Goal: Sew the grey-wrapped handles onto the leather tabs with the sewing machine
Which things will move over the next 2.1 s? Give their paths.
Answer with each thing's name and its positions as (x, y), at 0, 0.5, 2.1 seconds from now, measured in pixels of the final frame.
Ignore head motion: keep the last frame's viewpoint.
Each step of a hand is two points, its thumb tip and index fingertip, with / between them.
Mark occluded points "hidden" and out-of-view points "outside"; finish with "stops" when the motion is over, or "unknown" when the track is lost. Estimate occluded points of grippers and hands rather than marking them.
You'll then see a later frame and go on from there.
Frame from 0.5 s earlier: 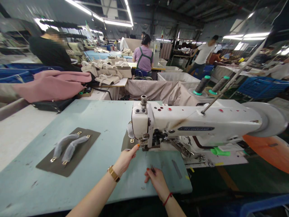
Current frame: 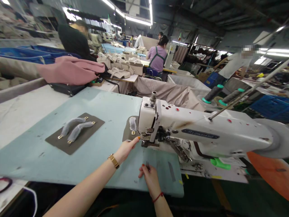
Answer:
olive leather tab with grey-wrapped handle: (132, 131) (126, 138) (118, 145)
small dark thread snips: (148, 167) (152, 162) (147, 159)
left hand: (140, 137)/(137, 145) (139, 145)/(140, 145) (137, 149)/(141, 144)
right hand: (143, 164)/(140, 169) (147, 157)/(143, 164) (142, 155)/(138, 160)

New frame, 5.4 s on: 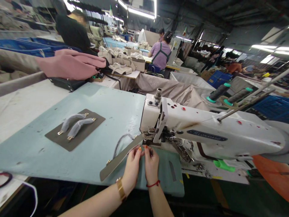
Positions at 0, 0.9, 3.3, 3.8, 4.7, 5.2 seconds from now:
olive leather tab with grey-wrapped handle: (122, 157) (123, 163) hidden (128, 134) stops
olive leather tab with grey-wrapped handle: (77, 129) (77, 129) (77, 129) (89, 145) (102, 163) (104, 162)
small dark thread snips: (150, 152) (144, 145) hidden hidden (125, 168) hidden
sewing machine handwheel: (281, 140) (281, 140) outside outside stops
right hand: (147, 147)/(143, 154) (141, 142)/(139, 150) outside unknown

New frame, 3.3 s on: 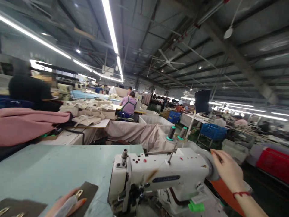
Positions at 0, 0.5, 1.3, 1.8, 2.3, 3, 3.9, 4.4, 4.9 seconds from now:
olive leather tab with grey-wrapped handle: (22, 210) outside outside outside outside outside outside outside outside

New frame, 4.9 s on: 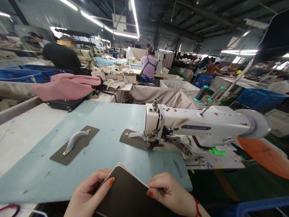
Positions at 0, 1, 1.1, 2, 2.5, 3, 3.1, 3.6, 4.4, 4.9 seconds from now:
olive leather tab with grey-wrapped handle: (126, 194) (127, 194) (127, 195) (125, 195) (123, 159) (124, 179) (125, 170) (137, 132) (141, 133) (140, 133)
small dark thread snips: (161, 191) hidden hidden hidden (157, 172) (154, 160) (154, 158) (152, 148) stops
left hand: (111, 178)/(112, 179) (120, 184)/(122, 187) (121, 184)/(123, 188) (127, 180)/(128, 185) (123, 180)/(128, 173) (125, 188)/(132, 188) (129, 179)/(134, 179) (143, 138)/(142, 138) (145, 142)/(145, 144) (146, 143)/(146, 144)
right hand: (149, 192)/(161, 201) (134, 180)/(137, 191) (133, 180)/(136, 191) (131, 171)/(133, 181) (150, 168)/(144, 171) (131, 189)/(132, 199) (133, 181)/(132, 189) (147, 145)/(145, 155) stops

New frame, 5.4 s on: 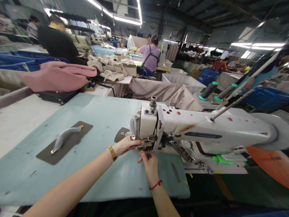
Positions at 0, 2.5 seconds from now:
olive leather tab with grey-wrapped handle: (121, 135) (91, 131)
olive leather tab with grey-wrapped handle: (135, 130) (122, 156)
small dark thread snips: (148, 155) (145, 165)
left hand: (142, 143)/(142, 142) (94, 125)/(92, 126)
right hand: (143, 151)/(140, 159) (140, 163)/(141, 159)

